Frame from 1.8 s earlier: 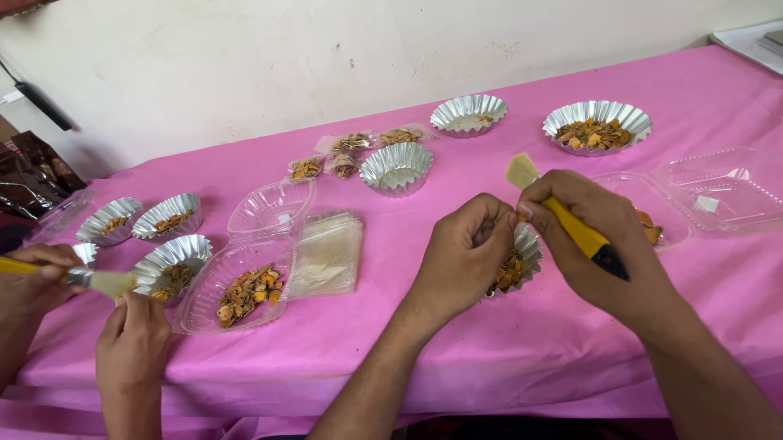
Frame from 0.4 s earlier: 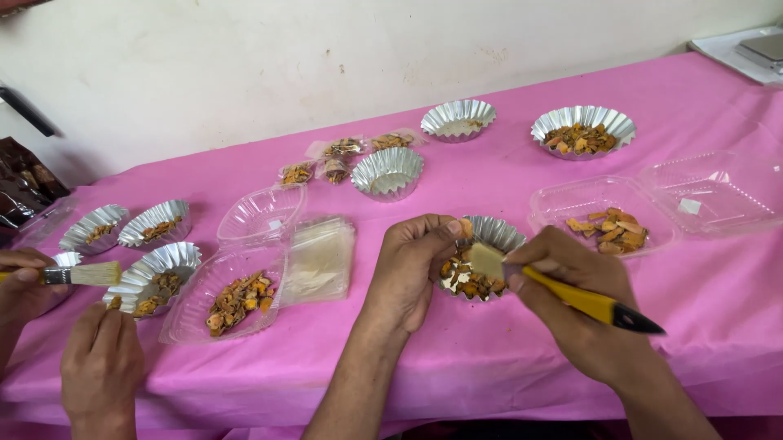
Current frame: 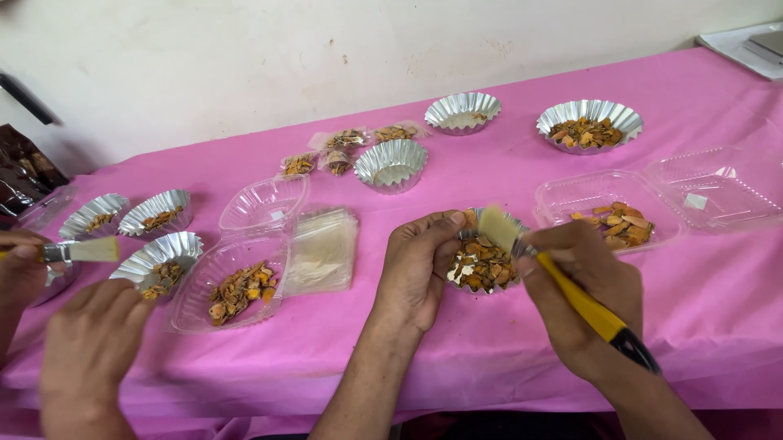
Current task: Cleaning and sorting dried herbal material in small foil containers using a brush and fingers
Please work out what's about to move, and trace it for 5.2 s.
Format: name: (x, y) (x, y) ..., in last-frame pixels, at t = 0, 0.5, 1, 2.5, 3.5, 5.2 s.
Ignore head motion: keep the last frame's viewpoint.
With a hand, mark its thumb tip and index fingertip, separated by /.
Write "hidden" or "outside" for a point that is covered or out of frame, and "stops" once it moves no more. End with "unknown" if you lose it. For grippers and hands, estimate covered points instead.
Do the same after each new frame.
yellow-handled paintbrush: (569, 291) (530, 301) (561, 295) (618, 297) (585, 285) hidden
dried orange herb slice: (469, 219) (468, 214) (468, 213) (474, 239) hidden hidden
left hand: (462, 218)/(470, 219) (457, 216)/(464, 210) (468, 223)/(479, 225) (471, 247)/(470, 269) (465, 264)/(462, 289) (463, 252)/(469, 253)
right hand: (518, 261)/(524, 258) (502, 280)/(498, 272) (522, 266)/(521, 252) (556, 267)/(551, 250) (536, 265)/(535, 254) unknown

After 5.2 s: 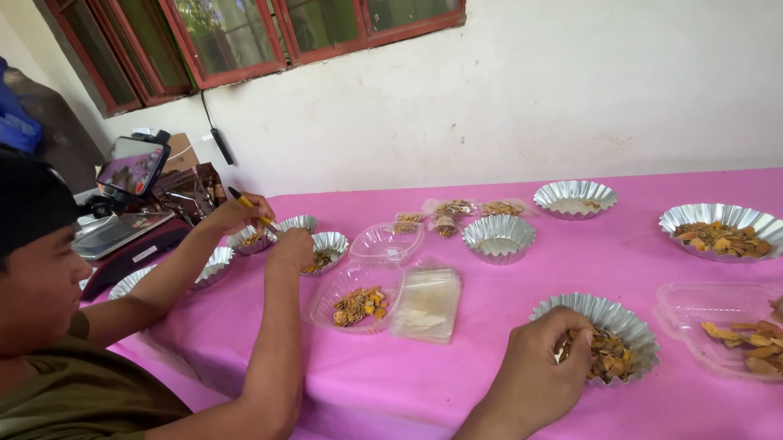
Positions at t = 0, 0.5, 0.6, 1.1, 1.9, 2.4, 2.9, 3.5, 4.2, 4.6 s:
yellow-handled paintbrush: hidden hidden hidden (769, 366) (708, 406) (760, 393) (728, 406) (671, 365) (689, 381) (723, 402)
dried orange herb slice: hidden hidden hidden hidden (589, 314) (595, 327) (593, 327) (621, 342) (616, 342) (605, 333)
left hand: (585, 337)/(592, 340) (602, 375)/(580, 378) (598, 372)/(583, 370) (580, 363)/(571, 365) (601, 319)/(605, 332) (587, 323)/(591, 332) (586, 321)/(589, 333) (609, 338)/(617, 351) (609, 339)/(609, 357) (596, 330)/(598, 346)

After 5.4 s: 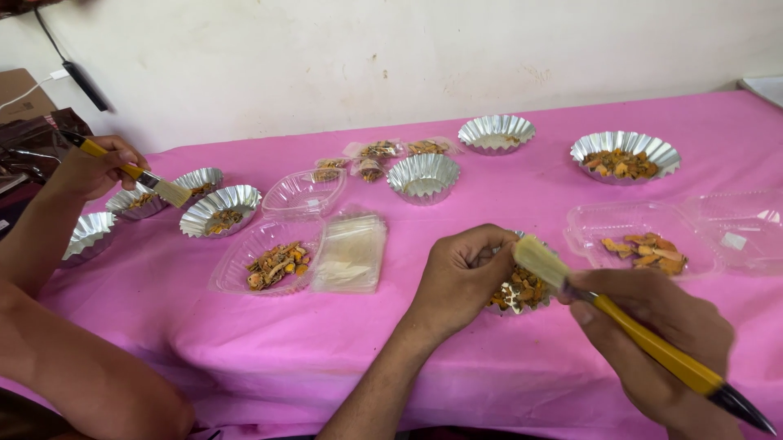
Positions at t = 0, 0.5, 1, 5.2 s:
yellow-handled paintbrush: (639, 336) (639, 325) (627, 322) (591, 304)
left hand: (516, 244)/(531, 253) (519, 254)/(531, 260) (514, 253)/(531, 247) (495, 275)/(465, 245)
right hand: (577, 303)/(581, 282) (589, 299)/(583, 290) (569, 299)/(567, 282) (571, 320)/(568, 289)

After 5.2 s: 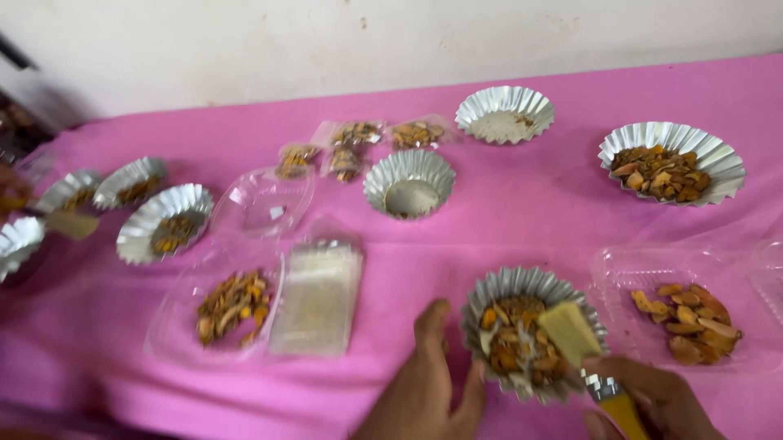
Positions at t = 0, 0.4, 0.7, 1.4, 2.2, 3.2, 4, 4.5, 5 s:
yellow-handled paintbrush: (608, 394) outside outside outside outside outside outside outside outside
left hand: (486, 362)/(449, 298) (488, 392)/(478, 362) (486, 372)/(479, 386) (478, 374)/(460, 407) (531, 391)/(565, 407) (516, 342)/(518, 365) (513, 346)/(522, 369) (523, 348)/(528, 375) (526, 357)/(533, 376)
right hand: (580, 411)/(579, 366) outside/(571, 424) outside/(598, 426) (657, 406)/(644, 385) (654, 420)/(703, 393) outside/(621, 419) outside/(568, 431) outside/(575, 439) (612, 408)/(588, 386)

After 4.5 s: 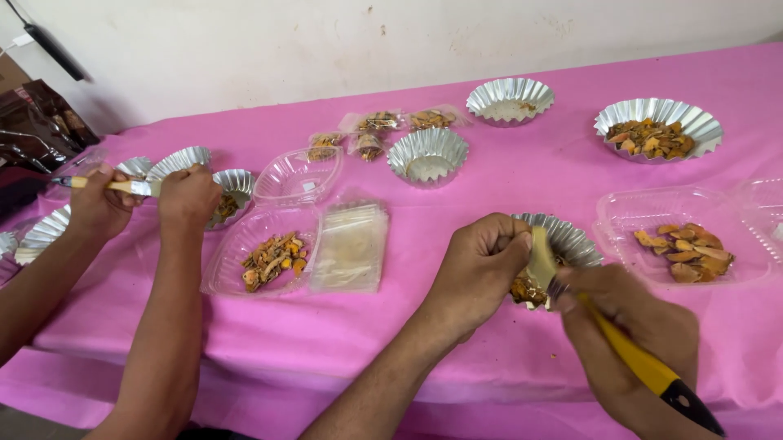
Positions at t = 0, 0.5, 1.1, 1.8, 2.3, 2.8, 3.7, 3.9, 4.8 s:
yellow-handled paintbrush: (618, 340) (650, 303) (598, 294) (697, 331) (634, 327) (668, 329) (758, 231) (759, 232) (702, 287)
dried orange herb slice: (530, 235) (539, 238) (547, 253) (533, 248) (527, 239) (535, 240) hidden hidden hidden
left hand: (531, 239)/(535, 257) (534, 240)/(539, 254) (541, 253)/(541, 269) (527, 246)/(510, 274) (526, 237)/(532, 260) (526, 241)/(535, 265) (493, 257)/(491, 266) (495, 280)/(502, 284) (537, 234)/(545, 244)
right hand: (576, 298)/(574, 294) (600, 256)/(582, 245) (578, 272)/(558, 264) (619, 302)/(614, 277) (590, 297)/(584, 277) (604, 298)/(587, 271) (713, 233)/(708, 225) (706, 222)/(691, 209) (635, 255)/(641, 234)

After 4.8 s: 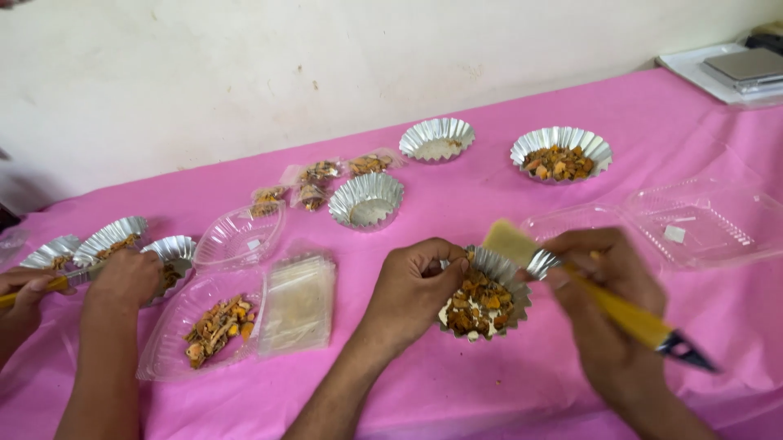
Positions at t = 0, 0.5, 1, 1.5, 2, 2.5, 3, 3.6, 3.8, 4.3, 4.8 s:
yellow-handled paintbrush: (599, 297) (561, 338) (616, 277) (597, 289) (517, 274) (535, 269) (603, 266) (593, 329) (571, 333) (536, 316) (527, 324)
dried orange herb slice: (470, 255) (467, 254) (482, 274) (481, 266) (459, 249) (471, 276) (459, 269) (461, 263) (463, 263) (452, 253) (446, 254)
left hand: (466, 264)/(474, 273) (463, 261)/(473, 270) (470, 287)/(476, 292) (472, 283)/(483, 279) (455, 259)/(459, 269) (463, 278)/(458, 297) (453, 271)/(462, 280) (455, 264)/(469, 270) (457, 267)/(469, 278) (443, 252)/(458, 254) (441, 255)/(458, 251)
right hand: (544, 275)/(546, 256) (515, 312)/(505, 311) (564, 254)/(556, 244) (546, 268)/(533, 264) (465, 266)/(460, 262) (497, 259)/(478, 241) (546, 239)/(528, 242) (538, 289)/(518, 282) (520, 302)/(499, 301) (493, 287)/(495, 273) (487, 296)/(484, 274)

